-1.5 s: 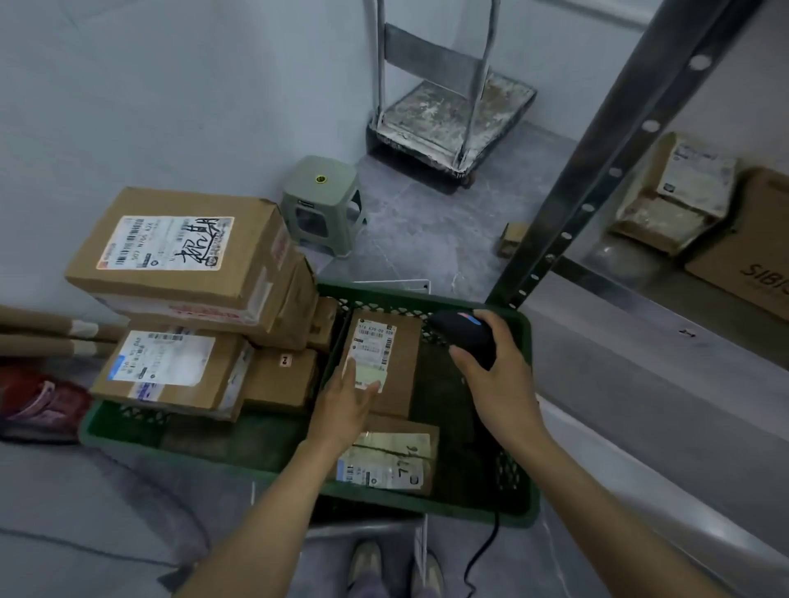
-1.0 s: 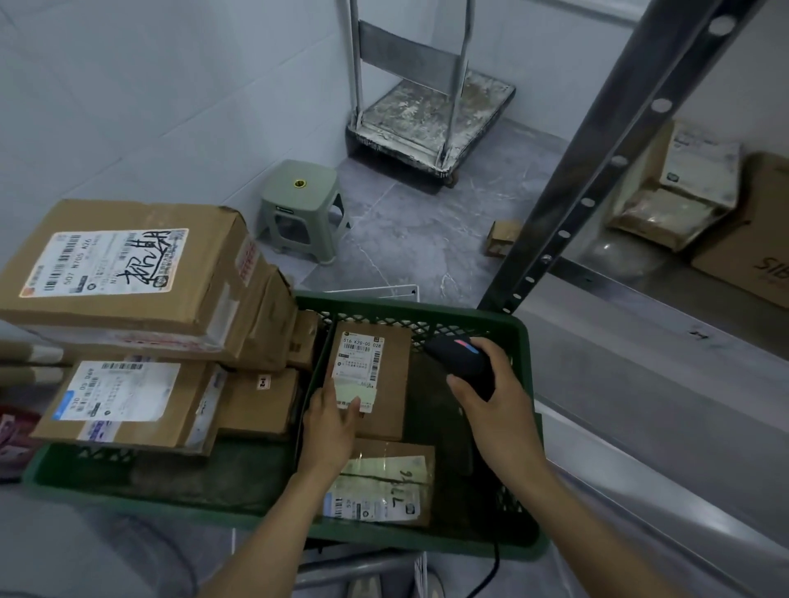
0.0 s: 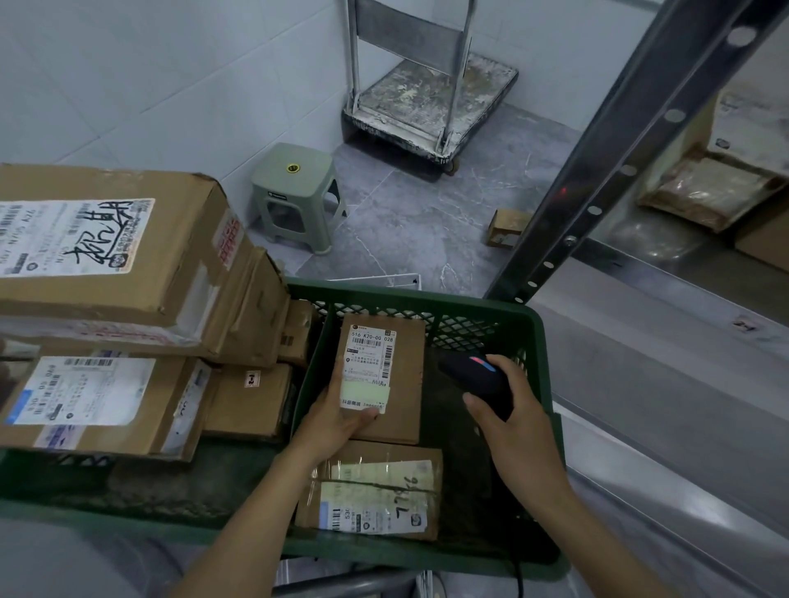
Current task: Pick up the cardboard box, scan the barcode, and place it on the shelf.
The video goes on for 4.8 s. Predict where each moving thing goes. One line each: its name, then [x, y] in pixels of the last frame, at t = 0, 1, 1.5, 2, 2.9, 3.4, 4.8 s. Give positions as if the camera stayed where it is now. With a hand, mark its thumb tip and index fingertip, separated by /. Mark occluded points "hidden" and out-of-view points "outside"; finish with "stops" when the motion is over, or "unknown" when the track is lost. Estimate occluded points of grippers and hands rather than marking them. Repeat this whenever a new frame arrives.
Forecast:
cardboard box with white and green label: [380, 377] [382, 380] [379, 379] [375, 371] [507, 454] hidden hidden
black corded barcode scanner: [481, 381] [470, 376] [463, 377] [476, 360] outside hidden hidden
left hand: [382, 409]/[346, 347] [372, 404]/[347, 352] [369, 405]/[344, 352] [364, 399]/[337, 337] [495, 503]/[431, 375] unknown
right hand: [465, 395]/[484, 352] [454, 386]/[473, 346] [448, 387]/[464, 347] [458, 370]/[479, 325] outside unknown

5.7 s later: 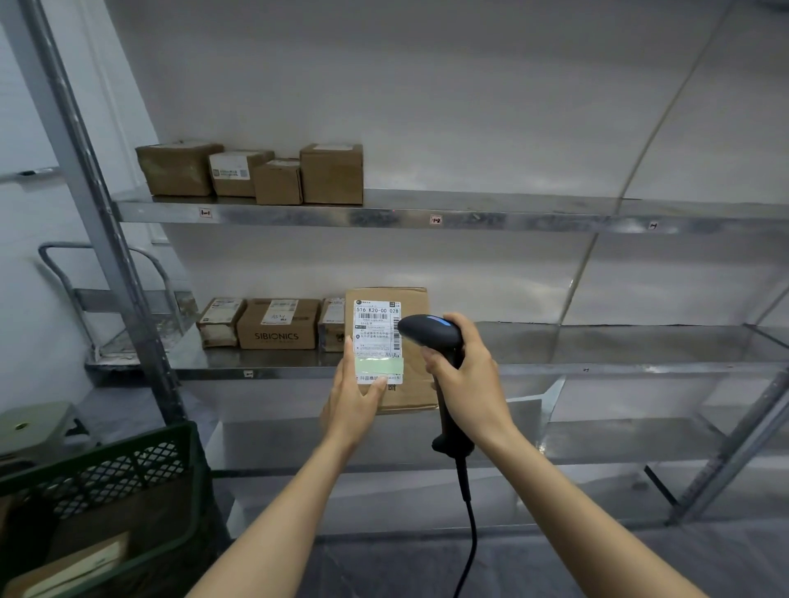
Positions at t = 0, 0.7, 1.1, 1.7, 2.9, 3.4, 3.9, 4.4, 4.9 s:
cardboard box with white and green label: [390, 348] [383, 348] [387, 336] [412, 267] [407, 185] [408, 179] stops
black corded barcode scanner: [436, 339] [423, 338] [445, 324] [513, 292] [494, 231] [488, 222] stops
left hand: [382, 375]/[347, 334] [374, 374]/[342, 336] [378, 360]/[342, 319] [404, 292]/[362, 246] [399, 196]/[365, 158] [404, 184]/[379, 151] [423, 203]/[374, 156] [422, 180]/[365, 148] [416, 151]/[357, 129]
right hand: [424, 348]/[435, 316] [411, 346]/[422, 313] [435, 336]/[445, 303] [500, 302]/[515, 272] [483, 238]/[494, 215] [479, 229]/[489, 207] stops

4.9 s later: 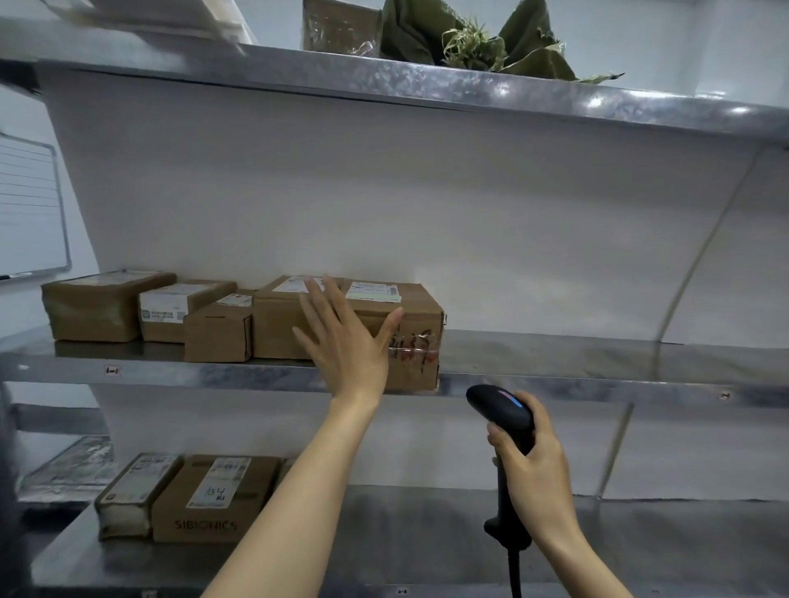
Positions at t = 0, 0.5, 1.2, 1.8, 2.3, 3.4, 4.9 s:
black corded barcode scanner: [505, 413] [495, 411] [490, 416] [378, 472] outside outside outside
left hand: [401, 308]/[323, 277] [391, 309]/[333, 284] [381, 323]/[323, 291] [240, 470]/[176, 408] outside outside outside
right hand: [491, 428]/[502, 394] [483, 426]/[493, 397] [477, 430]/[489, 398] [367, 492]/[376, 450] outside/[68, 573] outside outside

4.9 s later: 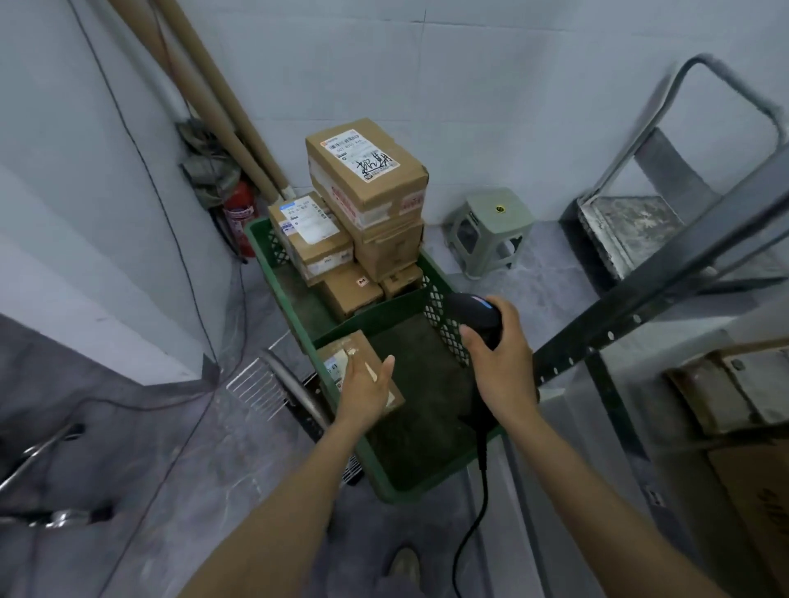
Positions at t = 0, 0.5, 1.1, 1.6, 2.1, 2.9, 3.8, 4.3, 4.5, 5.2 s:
small taped cardboard box with yellowish label: [359, 374] [359, 370] [365, 368] [376, 362] [376, 364] [379, 358] [394, 355] [413, 357] [432, 385] outside
black corded barcode scanner: [477, 318] [457, 342] [444, 339] [449, 342] [456, 348] [466, 350] [488, 346] [551, 371] [621, 434] hidden
left hand: [392, 355]/[362, 350] [378, 363]/[341, 372] [383, 375]/[346, 372] [382, 385]/[356, 364] [392, 382]/[352, 364] [401, 375]/[352, 361] [408, 375]/[364, 352] [425, 386]/[384, 336] [444, 419]/[402, 354] outside
right hand: [463, 325]/[475, 299] [446, 352]/[455, 325] [434, 349]/[445, 321] [438, 351]/[449, 324] [446, 356]/[457, 331] [455, 360]/[466, 336] [475, 354]/[487, 328] [529, 375]/[559, 353] [590, 430]/[633, 410] unknown

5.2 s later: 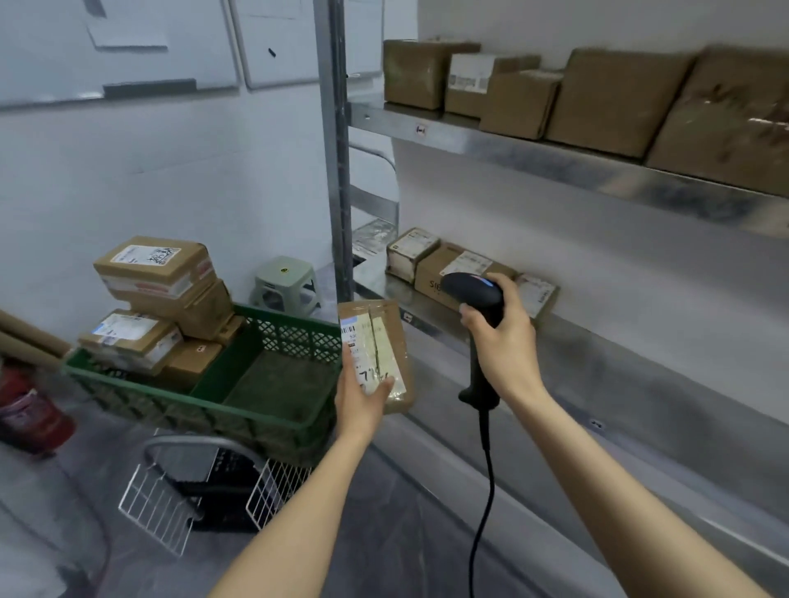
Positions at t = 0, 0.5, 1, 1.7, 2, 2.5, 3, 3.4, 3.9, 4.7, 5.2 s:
small taped cardboard box with yellowish label: [376, 354] [469, 368] [573, 394] [640, 401] [641, 402] [632, 401] [622, 392] [593, 379] [572, 368] [563, 358] [563, 349]
black corded barcode scanner: [476, 296] [661, 358] outside outside outside outside outside outside [703, 343] [691, 320] [693, 319]
left hand: [391, 375]/[344, 340] [498, 422]/[453, 359] [600, 471]/[557, 379] [689, 496]/[639, 391] [684, 494]/[642, 391] [673, 486]/[632, 387] [670, 470]/[628, 377] [644, 431]/[602, 359] [590, 375]/[568, 329] [586, 342]/[558, 311] [580, 344]/[554, 307]
right hand: [465, 303]/[482, 272] [643, 366]/[674, 327] [771, 486]/outside outside outside outside outside [768, 448]/outside [685, 349]/[723, 321] [676, 326]/[705, 304] [679, 324]/[709, 301]

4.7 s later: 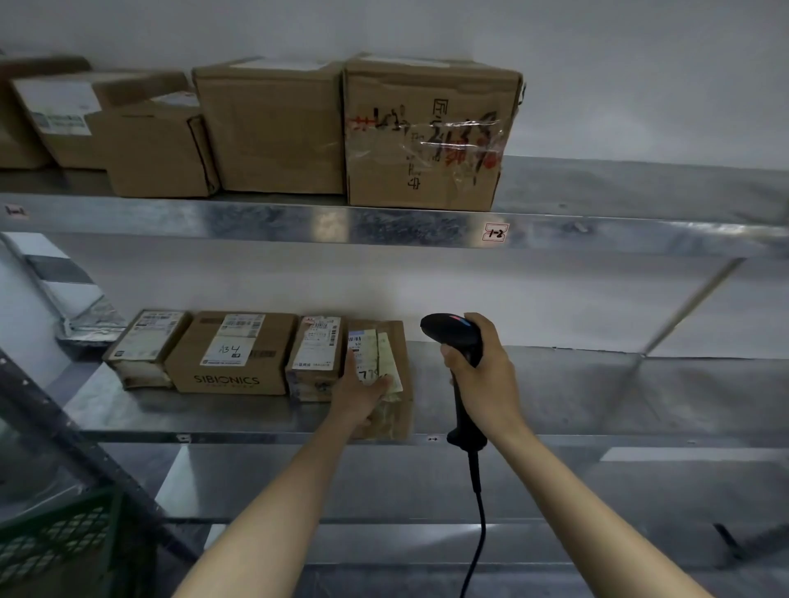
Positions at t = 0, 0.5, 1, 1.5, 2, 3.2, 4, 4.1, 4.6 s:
small taped cardboard box with yellowish label: [378, 374] [374, 370] [373, 366] [373, 355] [370, 362] [370, 362] hidden hidden hidden
black corded barcode scanner: [456, 335] [457, 336] [465, 352] [454, 348] [413, 375] outside outside outside outside
left hand: [387, 373]/[349, 348] [381, 385]/[342, 354] [401, 411]/[368, 369] [393, 397]/[366, 355] [335, 424]/[289, 383] unknown
right hand: [447, 347]/[459, 314] [449, 347]/[461, 313] [457, 361]/[467, 328] [443, 358]/[457, 325] [404, 387]/[415, 347] outside outside outside outside

